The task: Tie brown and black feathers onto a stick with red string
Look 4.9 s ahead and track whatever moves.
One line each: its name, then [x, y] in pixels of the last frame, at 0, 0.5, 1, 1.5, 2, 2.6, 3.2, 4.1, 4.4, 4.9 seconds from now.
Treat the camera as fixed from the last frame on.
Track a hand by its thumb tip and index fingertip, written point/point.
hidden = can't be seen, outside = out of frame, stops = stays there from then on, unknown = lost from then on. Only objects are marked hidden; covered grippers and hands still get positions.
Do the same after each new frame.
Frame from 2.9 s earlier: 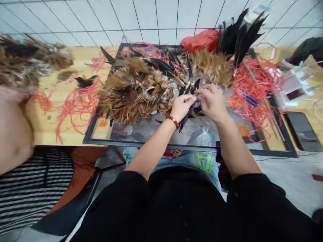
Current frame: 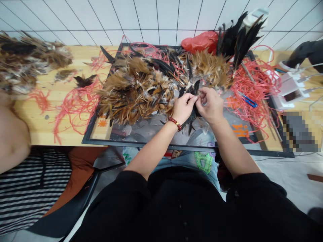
left hand: [198, 96]/[196, 102] [194, 95]/[193, 100] [198, 95]/[196, 101] [194, 93]/[193, 99] [195, 89]/[194, 97] [194, 102]/[197, 101] [193, 90]/[193, 96] [200, 93]/[196, 99] [199, 93]/[196, 99] [199, 97]/[192, 98]
right hand: [199, 98]/[196, 96] [197, 98]/[198, 98] [199, 97]/[197, 96] [196, 100]/[198, 99] [198, 97]/[199, 98] [197, 100]/[201, 105] [197, 94]/[199, 97] [202, 93]/[199, 93] [200, 94]/[198, 94] [205, 94]/[199, 94]

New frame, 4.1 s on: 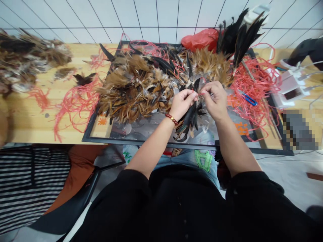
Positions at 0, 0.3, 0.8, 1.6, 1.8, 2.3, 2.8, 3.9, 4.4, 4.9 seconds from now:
small bunch of dark feathers: [190, 116] [190, 118] [194, 117] [190, 121] [190, 117] [192, 115] [192, 116] [184, 119] stops
long curved black feather: hidden hidden hidden hidden hidden hidden hidden [215, 82] [208, 76] [233, 60]
left hand: [200, 91]/[196, 97] [199, 91]/[196, 97] [199, 95]/[192, 96] [193, 97]/[195, 96] [193, 97]/[194, 95] [202, 97]/[196, 96] [200, 99]/[198, 94] [198, 91]/[201, 99] stops
right hand: [203, 91]/[199, 91] [200, 92]/[198, 92] [205, 92]/[200, 92] [195, 97]/[195, 99] [197, 94]/[199, 97] [209, 87]/[208, 82] [213, 83]/[209, 86] [230, 80]/[235, 73] [200, 95]/[203, 79] [201, 97]/[203, 80]

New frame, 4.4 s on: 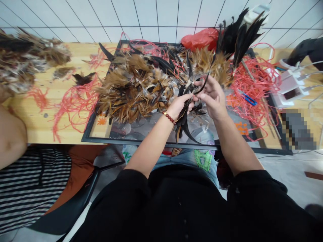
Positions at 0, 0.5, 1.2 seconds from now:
small bunch of dark feathers: [183, 119] [182, 118] [189, 91]
long curved black feather: [207, 76] [233, 59] [272, 34]
bundle of long black feathers: [244, 39] [244, 39] [251, 43]
left hand: [195, 90]/[196, 100] [195, 90]/[195, 100] [191, 83]/[197, 92]
right hand: [199, 95]/[202, 78] [200, 96]/[202, 80] [226, 81]/[228, 77]

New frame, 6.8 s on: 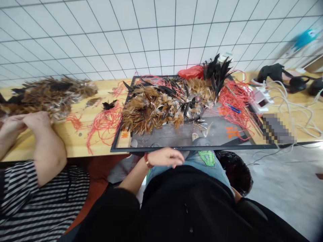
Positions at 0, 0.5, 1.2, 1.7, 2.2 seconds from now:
left hand: [182, 164]/[183, 165] [194, 110]/[193, 113] [189, 113]/[192, 114] [207, 116]/[205, 126] [214, 100]/[217, 111]

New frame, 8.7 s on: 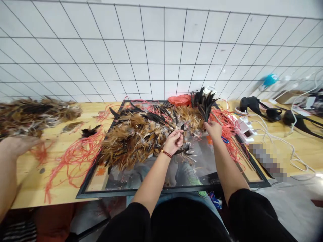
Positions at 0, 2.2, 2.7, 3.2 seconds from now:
length of red string: hidden hidden [186, 86] [189, 99]
left hand: [182, 133]/[183, 132] [207, 120]/[212, 91] [153, 87]/[150, 89] [187, 104]/[185, 103]

